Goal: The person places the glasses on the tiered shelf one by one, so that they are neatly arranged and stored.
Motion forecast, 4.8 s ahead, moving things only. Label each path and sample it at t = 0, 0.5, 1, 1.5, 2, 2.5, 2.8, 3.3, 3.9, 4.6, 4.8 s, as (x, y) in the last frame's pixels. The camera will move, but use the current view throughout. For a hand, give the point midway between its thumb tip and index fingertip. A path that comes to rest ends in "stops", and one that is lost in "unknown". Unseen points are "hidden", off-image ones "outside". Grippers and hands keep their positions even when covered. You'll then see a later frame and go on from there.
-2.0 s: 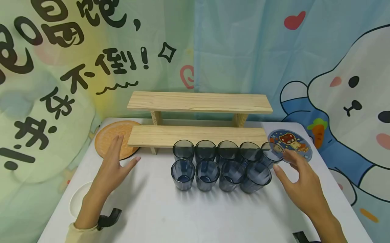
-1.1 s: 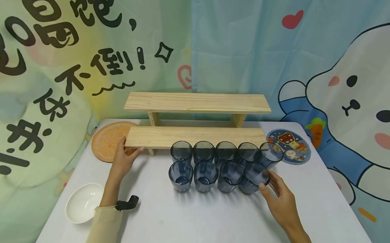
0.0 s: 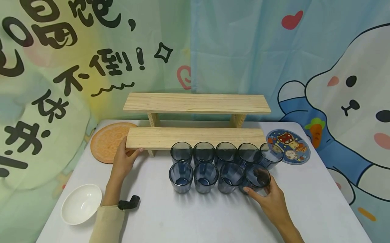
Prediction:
blue translucent glass: (254, 179) (255, 179) (265, 176) (277, 159) (281, 118) (271, 91) (269, 88) (263, 88) stops
right hand: (254, 176) (254, 176) (263, 172) (276, 156) (279, 118) (271, 91) (268, 88) (263, 88) (260, 89) (275, 91) (280, 101)

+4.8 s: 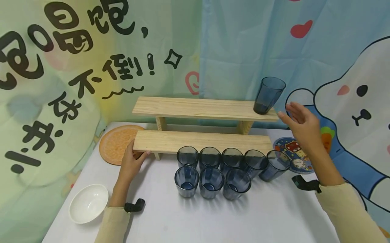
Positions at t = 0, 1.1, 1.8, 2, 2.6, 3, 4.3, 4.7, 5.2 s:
blue translucent glass: (236, 184) (236, 184) (237, 184) (237, 184) (238, 186) (245, 185) (246, 99) (241, 96) (240, 95)
right hand: (288, 108) (245, 181) (237, 178) (236, 178) (236, 178) (243, 177) (246, 95) (241, 91) (241, 90)

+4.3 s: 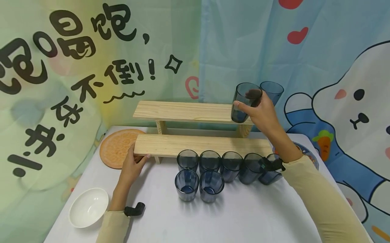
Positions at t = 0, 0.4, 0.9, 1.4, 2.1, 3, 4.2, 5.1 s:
blue translucent glass: (211, 187) (211, 187) (211, 187) (211, 187) (211, 187) (212, 186) (212, 190) (221, 164)
right hand: (245, 98) (240, 95) (240, 93) (242, 94) (244, 129) (214, 182) (212, 182) (220, 159)

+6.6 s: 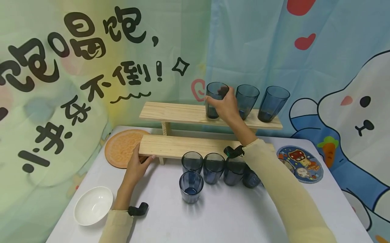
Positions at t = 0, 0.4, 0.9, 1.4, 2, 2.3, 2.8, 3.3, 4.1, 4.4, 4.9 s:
blue translucent glass: (191, 187) (191, 187) (191, 187) (191, 187) (191, 187) (191, 187) (191, 187) (191, 187) (192, 189) (193, 189) (198, 156)
right hand: (219, 92) (219, 92) (221, 93) (224, 102) (219, 154) (206, 179) (198, 182) (196, 181) (194, 183) (195, 182) (199, 152)

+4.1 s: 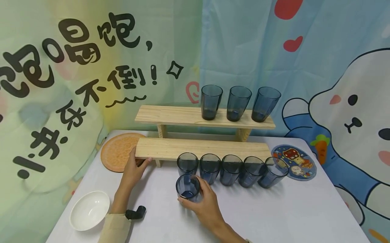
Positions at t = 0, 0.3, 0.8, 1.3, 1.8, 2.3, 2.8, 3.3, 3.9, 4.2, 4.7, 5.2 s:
blue translucent glass: (188, 189) (189, 188) (193, 156) (187, 120) (184, 105) (182, 101) stops
right hand: (190, 183) (191, 182) (194, 152) (190, 112) (186, 99) (186, 91) (187, 91) (186, 93) (199, 109) (229, 121) (281, 150) (277, 164)

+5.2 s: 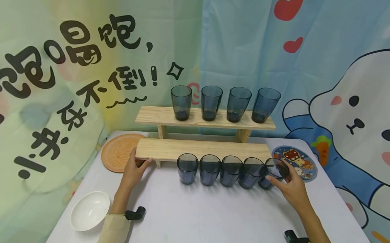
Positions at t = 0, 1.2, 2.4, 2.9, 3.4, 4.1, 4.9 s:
blue translucent glass: (274, 173) (275, 175) (255, 139) (217, 130) (176, 123) (149, 107) (148, 99)
right hand: (278, 165) (277, 167) (259, 129) (220, 121) (181, 114) (154, 99) (154, 89)

